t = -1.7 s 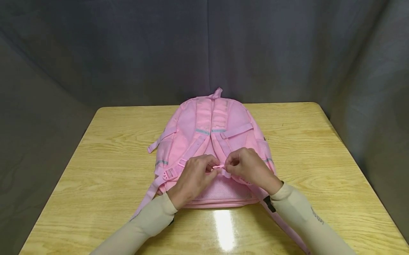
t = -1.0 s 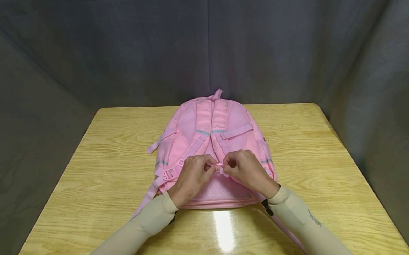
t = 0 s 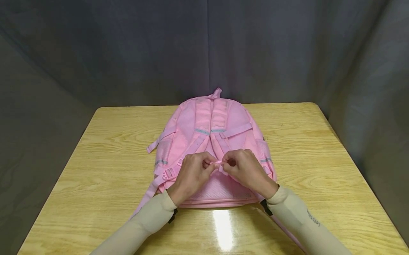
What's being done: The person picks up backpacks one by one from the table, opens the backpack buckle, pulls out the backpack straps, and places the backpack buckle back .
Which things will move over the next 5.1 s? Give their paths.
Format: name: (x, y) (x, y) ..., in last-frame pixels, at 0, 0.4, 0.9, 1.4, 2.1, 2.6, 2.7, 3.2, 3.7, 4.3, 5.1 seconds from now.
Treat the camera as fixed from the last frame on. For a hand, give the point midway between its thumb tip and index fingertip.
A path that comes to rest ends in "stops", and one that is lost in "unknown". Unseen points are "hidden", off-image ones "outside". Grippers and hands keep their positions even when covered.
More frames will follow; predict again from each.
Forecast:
pink backpack chest strap: (222, 169) (220, 167) (222, 170) (223, 172) (224, 169) (221, 157) (221, 156) (222, 159) (222, 162) (223, 160) (225, 166)

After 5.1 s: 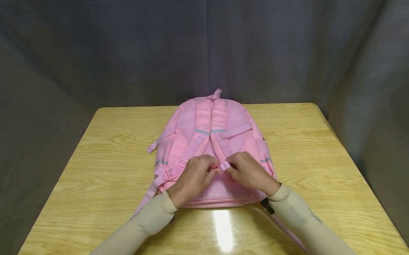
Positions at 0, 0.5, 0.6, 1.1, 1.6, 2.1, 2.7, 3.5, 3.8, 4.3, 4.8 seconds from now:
pink plastic buckle: (216, 169) (215, 167) (214, 164) (212, 162) (212, 162) (211, 161) (213, 159) (213, 162) (213, 161) (210, 160) (207, 158)
pink backpack chest strap: (225, 166) (224, 164) (223, 161) (222, 159) (222, 160) (223, 160) (224, 159) (224, 163) (223, 162) (223, 160) (222, 158)
left hand: (220, 168) (219, 165) (219, 164) (216, 161) (215, 160) (216, 160) (217, 158) (216, 161) (216, 160) (212, 158) (207, 155)
right hand: (227, 170) (227, 166) (226, 163) (221, 158) (224, 160) (226, 158) (224, 156) (221, 160) (224, 161) (227, 158) (231, 157)

